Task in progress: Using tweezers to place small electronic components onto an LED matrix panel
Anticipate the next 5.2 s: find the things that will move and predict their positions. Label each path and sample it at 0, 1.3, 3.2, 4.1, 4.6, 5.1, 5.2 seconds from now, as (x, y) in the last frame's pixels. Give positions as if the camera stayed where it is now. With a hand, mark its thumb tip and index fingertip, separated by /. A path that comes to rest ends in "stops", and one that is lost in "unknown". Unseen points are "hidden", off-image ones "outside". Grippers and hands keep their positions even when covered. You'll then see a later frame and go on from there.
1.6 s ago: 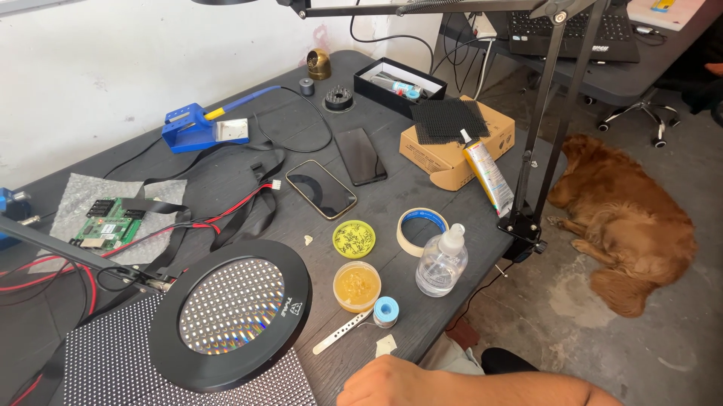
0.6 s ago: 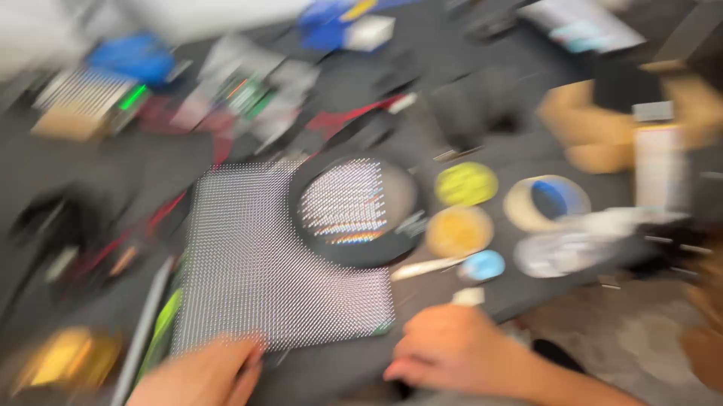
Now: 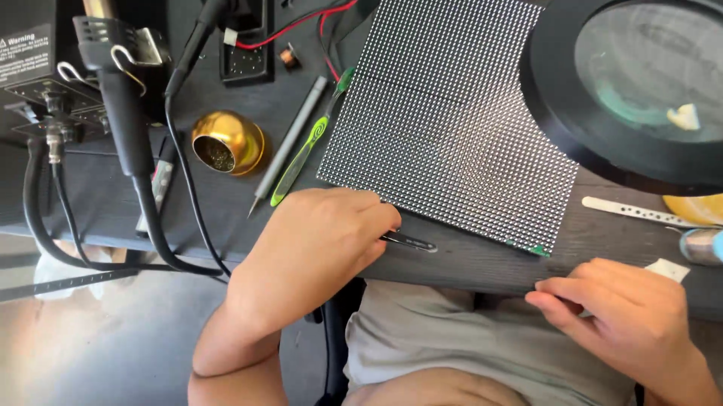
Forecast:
black metal tweezers: (401, 239) hidden hidden hidden (594, 290) (565, 301) (562, 306)
left hand: (375, 249)/(373, 239) (351, 224)/(347, 215) unknown

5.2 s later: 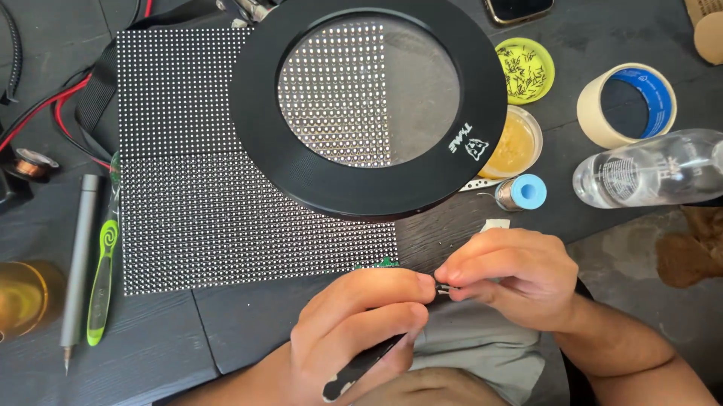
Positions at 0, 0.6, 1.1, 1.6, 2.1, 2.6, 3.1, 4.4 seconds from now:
black metal tweezers: (382, 347) (388, 349) (390, 357) (393, 368) stops
left hand: (416, 322)/(419, 314) (420, 318)/(424, 316) (414, 331)/(424, 317) (411, 340)/(430, 322) (409, 349)/(428, 320) (416, 342)/(434, 319) (412, 338)/(428, 317) (415, 342)/(428, 316)

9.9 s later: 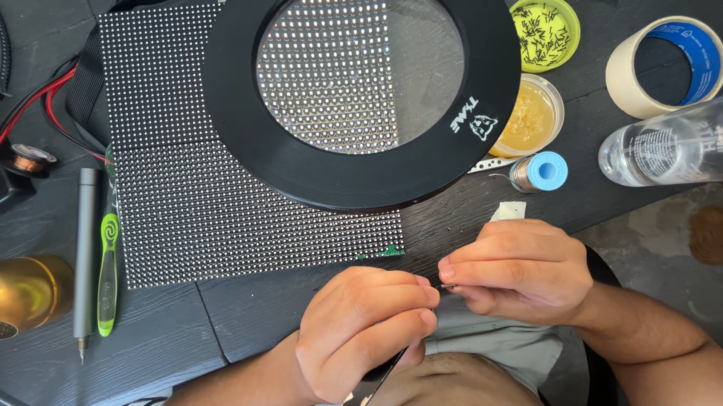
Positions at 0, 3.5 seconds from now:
right hand: (462, 293)/(449, 275) outside

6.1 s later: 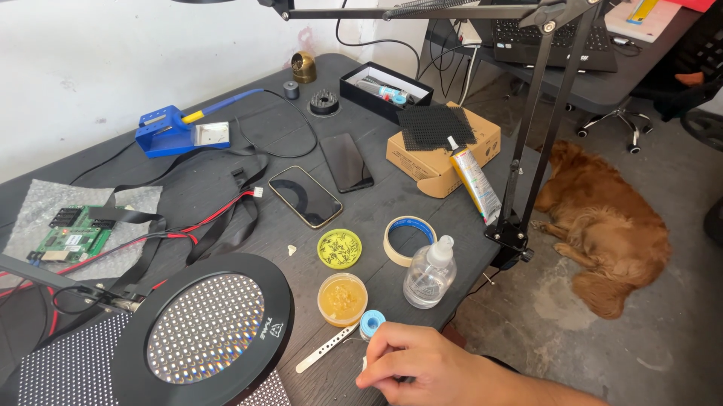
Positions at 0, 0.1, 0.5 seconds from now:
right hand: (370, 377)/(362, 383) (374, 366)/(363, 378) (373, 361)/(366, 361)

